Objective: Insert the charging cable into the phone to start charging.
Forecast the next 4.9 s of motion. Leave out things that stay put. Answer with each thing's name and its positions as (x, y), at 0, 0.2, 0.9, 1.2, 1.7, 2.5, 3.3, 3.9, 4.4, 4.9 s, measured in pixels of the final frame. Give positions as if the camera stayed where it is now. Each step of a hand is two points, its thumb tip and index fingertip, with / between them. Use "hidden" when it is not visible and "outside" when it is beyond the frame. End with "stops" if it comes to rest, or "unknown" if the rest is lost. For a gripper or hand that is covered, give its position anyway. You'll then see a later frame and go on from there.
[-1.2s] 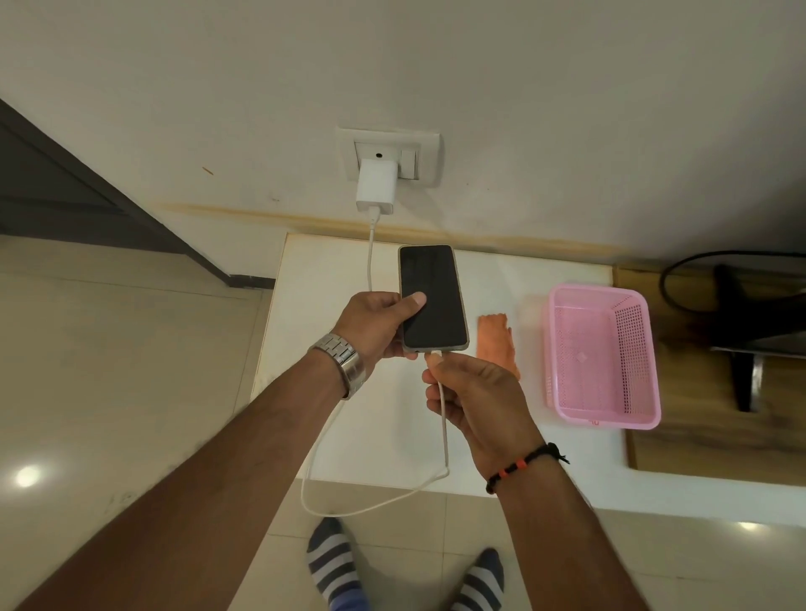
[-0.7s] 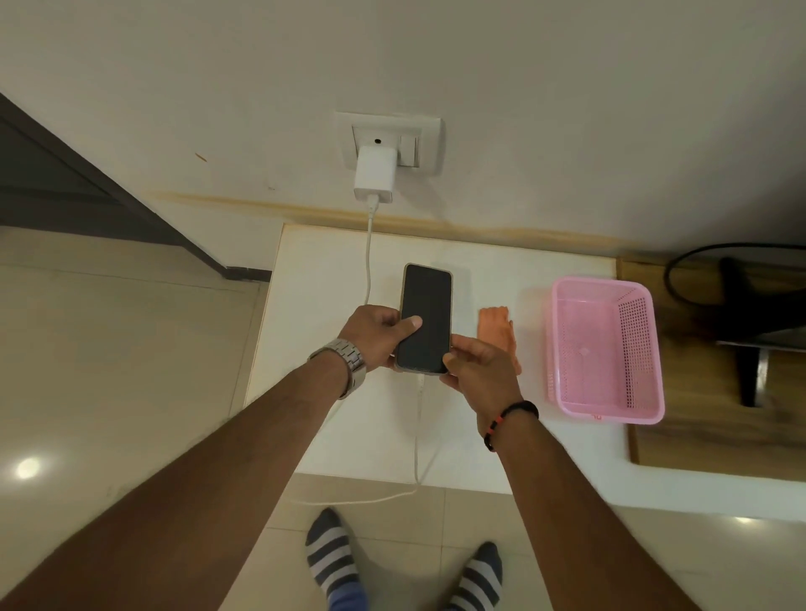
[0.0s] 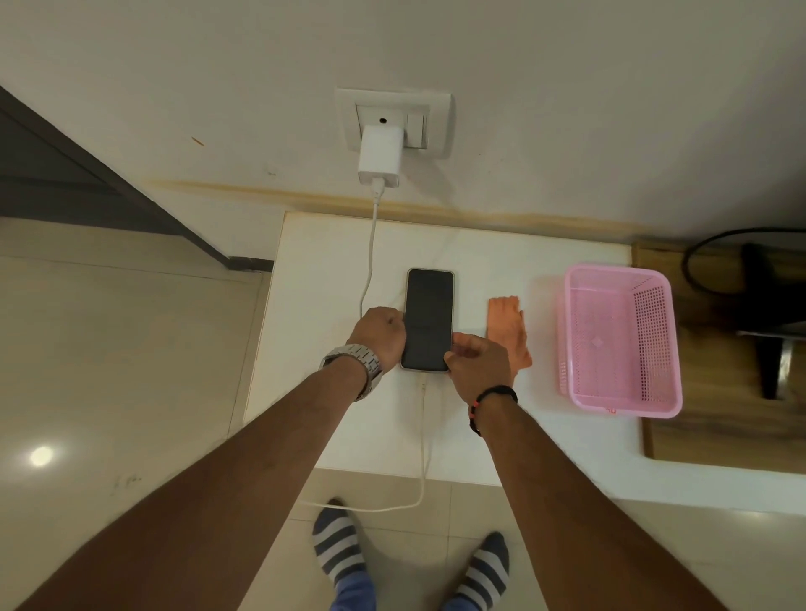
black smartphone: (428, 320) (428, 319) (408, 307) stops
white charging cable: (309, 504) (309, 504) (268, 441) (208, 374) (206, 370) (206, 370) (206, 370) (206, 370) (206, 370) (222, 374)
left hand: (387, 323)/(402, 338) (389, 325)/(402, 340) (328, 340)/(316, 342) (282, 252)/(270, 261) (316, 242)/(315, 265) (334, 178)/(362, 181) (323, 266)/(347, 274) (312, 280)/(340, 285) (326, 289)/(343, 296) (335, 311)/(332, 320)
right hand: (451, 353)/(455, 338) (458, 349)/(457, 337) (378, 371)/(386, 371) (383, 340)/(388, 342) (425, 307)/(423, 307) (419, 164)/(412, 161) (401, 295)/(391, 289) (488, 345)/(481, 346) (485, 343)/(479, 346) (356, 332)/(362, 328)

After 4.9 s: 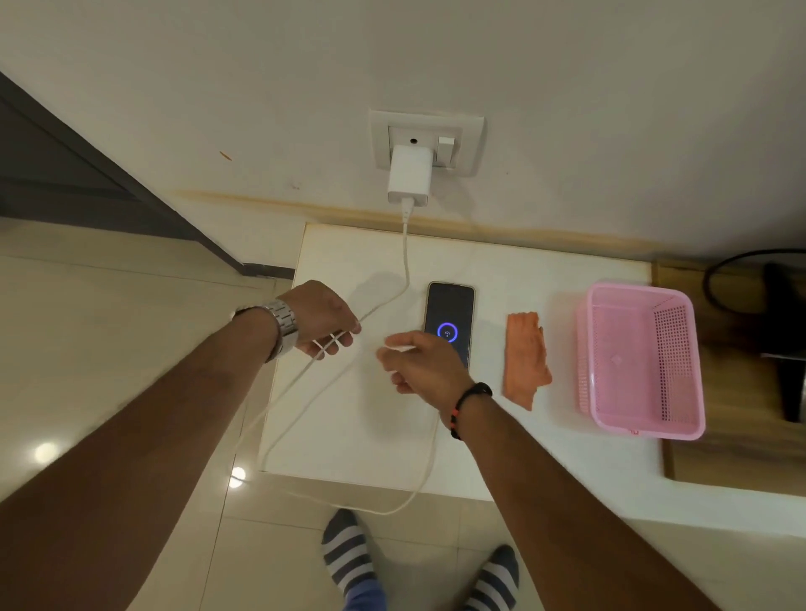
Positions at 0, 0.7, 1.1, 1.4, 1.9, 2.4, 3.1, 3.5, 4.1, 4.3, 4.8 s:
black smartphone: (448, 328) (448, 328) (448, 328) (448, 328) (448, 328) (448, 328) (429, 330) (434, 324) stops
white charging cable: (271, 406) (228, 357) (208, 327) (259, 304) (273, 312) stops
orange cloth: (525, 358) (525, 358) (525, 358) (525, 358) (525, 358) (525, 358) (525, 358) (525, 358) (544, 359) (551, 358) (683, 362)
left hand: (357, 326)/(354, 335) (318, 273)/(330, 280) (229, 285)/(211, 292) (280, 234)/(265, 244) (290, 236)/(288, 237) (353, 275)/(368, 274) (393, 336)/(401, 329) (398, 325)/(404, 316) (516, 326)/(514, 312) (525, 326)/(520, 325) (642, 324)/(639, 299)
right hand: (379, 348)/(384, 344) (354, 254)/(354, 251) (399, 244)/(402, 236) (402, 244)/(401, 236) (393, 255)/(388, 245) (479, 306)/(491, 285) (457, 334)/(459, 305) (498, 351)/(494, 337) (525, 380)/(532, 378) (525, 375)/(526, 375) (651, 382)/(661, 382)

